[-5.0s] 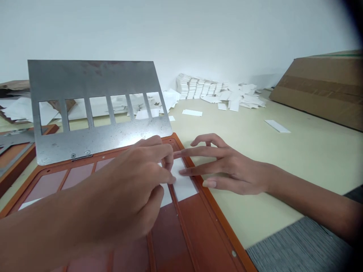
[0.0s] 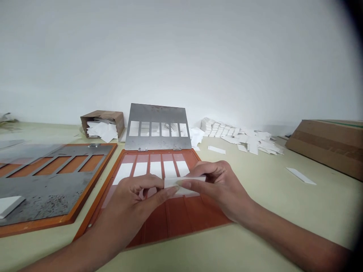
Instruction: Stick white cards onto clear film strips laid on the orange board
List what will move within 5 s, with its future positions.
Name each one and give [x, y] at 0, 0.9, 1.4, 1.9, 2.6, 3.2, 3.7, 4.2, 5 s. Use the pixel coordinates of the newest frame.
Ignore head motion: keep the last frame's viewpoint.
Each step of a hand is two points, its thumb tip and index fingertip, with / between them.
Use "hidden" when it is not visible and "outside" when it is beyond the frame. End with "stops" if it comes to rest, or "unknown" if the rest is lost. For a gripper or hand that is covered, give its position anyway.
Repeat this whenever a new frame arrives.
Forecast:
white card: [183, 185] [233, 163] [183, 179] [181, 191] [177, 188] [216, 141] [217, 153] [183, 193] [189, 186]
small clear film piece: hidden hidden hidden hidden hidden [161, 176] [160, 177] [181, 186] hidden
right hand: [181, 184]/[185, 188] [240, 160]/[242, 161] [190, 175]/[191, 177] [184, 188]/[184, 187] [188, 193]/[191, 191] [218, 143]/[220, 144] [218, 150]/[222, 150] [187, 200]/[192, 197] [183, 209]/[178, 193]

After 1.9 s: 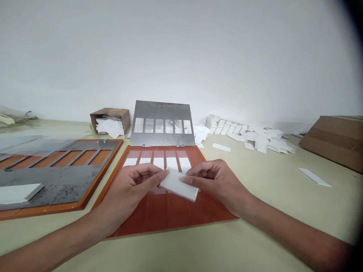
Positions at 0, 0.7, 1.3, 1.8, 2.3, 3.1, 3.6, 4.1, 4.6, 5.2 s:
white card: [179, 185] [176, 183] [218, 138] [221, 151] [182, 188] [188, 181] [217, 143] [226, 141] [185, 198] [188, 193]
small clear film piece: hidden hidden [162, 171] [161, 171] [181, 180] hidden hidden hidden hidden hidden
left hand: [169, 172]/[170, 179] [165, 177]/[167, 180] [155, 167]/[160, 172] [153, 168]/[155, 172] [165, 178]/[168, 185] [173, 185]/[174, 188] [171, 184]/[172, 175] [157, 172]/[165, 167] [177, 186]/[176, 192] [177, 188]/[171, 199]
right hand: [182, 183]/[183, 182] [187, 188]/[190, 186] [220, 140]/[224, 141] [222, 147]/[226, 147] [186, 195]/[190, 192] [181, 203]/[177, 187] [219, 144]/[220, 143] [220, 152]/[221, 154] [186, 212]/[196, 205] [189, 202]/[192, 198]

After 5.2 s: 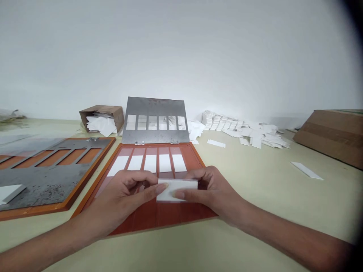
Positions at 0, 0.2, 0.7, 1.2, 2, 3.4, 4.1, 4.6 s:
white card: [176, 190] [202, 153] [221, 140] hidden hidden hidden hidden hidden
small clear film piece: hidden [161, 179] [156, 175] [153, 176] [163, 188] [184, 159] [180, 159] [177, 158]
left hand: [166, 186]/[160, 197] [159, 177]/[163, 189] [153, 175]/[157, 182] [147, 177]/[151, 189] [163, 192]/[158, 193] [187, 163]/[181, 168] [183, 161]/[178, 165] [183, 162]/[175, 164]
right hand: [175, 201]/[181, 195] [199, 157]/[202, 159] [220, 146]/[226, 144] [239, 134]/[239, 136] [192, 168]/[183, 163] [195, 161]/[182, 147] [195, 163]/[183, 146] [192, 170]/[179, 158]

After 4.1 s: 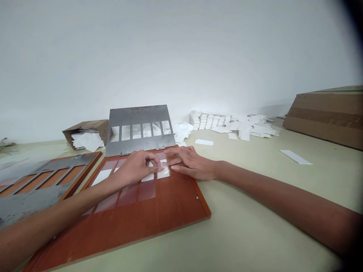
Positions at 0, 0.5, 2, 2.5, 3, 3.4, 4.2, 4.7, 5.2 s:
small clear film piece: [161, 165] [159, 164] [158, 156] [158, 155] [159, 154] [162, 154] hidden hidden hidden
left hand: [163, 167]/[160, 171] [164, 168]/[158, 171] [156, 155]/[153, 159] [161, 170]/[147, 179] [163, 151]/[157, 153] [164, 154]/[161, 153] [163, 158]/[162, 161] [160, 164]/[161, 170] [160, 164]/[161, 171]
right hand: [173, 168]/[162, 152] [171, 175]/[159, 164] [173, 176]/[163, 177] [172, 176]/[162, 176] [171, 177]/[160, 174] [171, 176]/[160, 174] [171, 176]/[162, 175] stops

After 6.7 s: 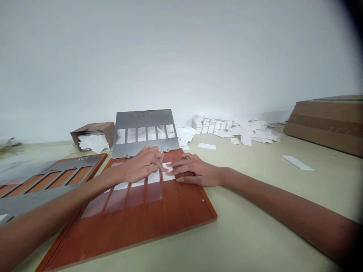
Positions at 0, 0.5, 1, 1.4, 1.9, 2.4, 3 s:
left hand: [160, 165]/[160, 179] [163, 180]/[155, 190] [165, 193]/[166, 190] [166, 191]/[167, 186] [166, 192]/[165, 189] [165, 192]/[166, 190] [165, 192]/[165, 192]
right hand: [179, 182]/[168, 177] [178, 171]/[167, 166] [176, 174]/[166, 175] [178, 169]/[168, 175] [174, 170]/[163, 167] [172, 171]/[161, 169] [177, 165]/[167, 174]

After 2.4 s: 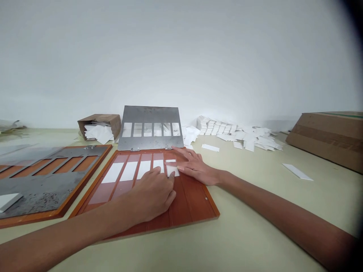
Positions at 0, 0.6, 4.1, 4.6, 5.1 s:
right hand: [178, 168]/[167, 165] [183, 162]/[172, 170] [223, 135]/[223, 129] [227, 131]/[223, 125] [185, 169]/[174, 165]

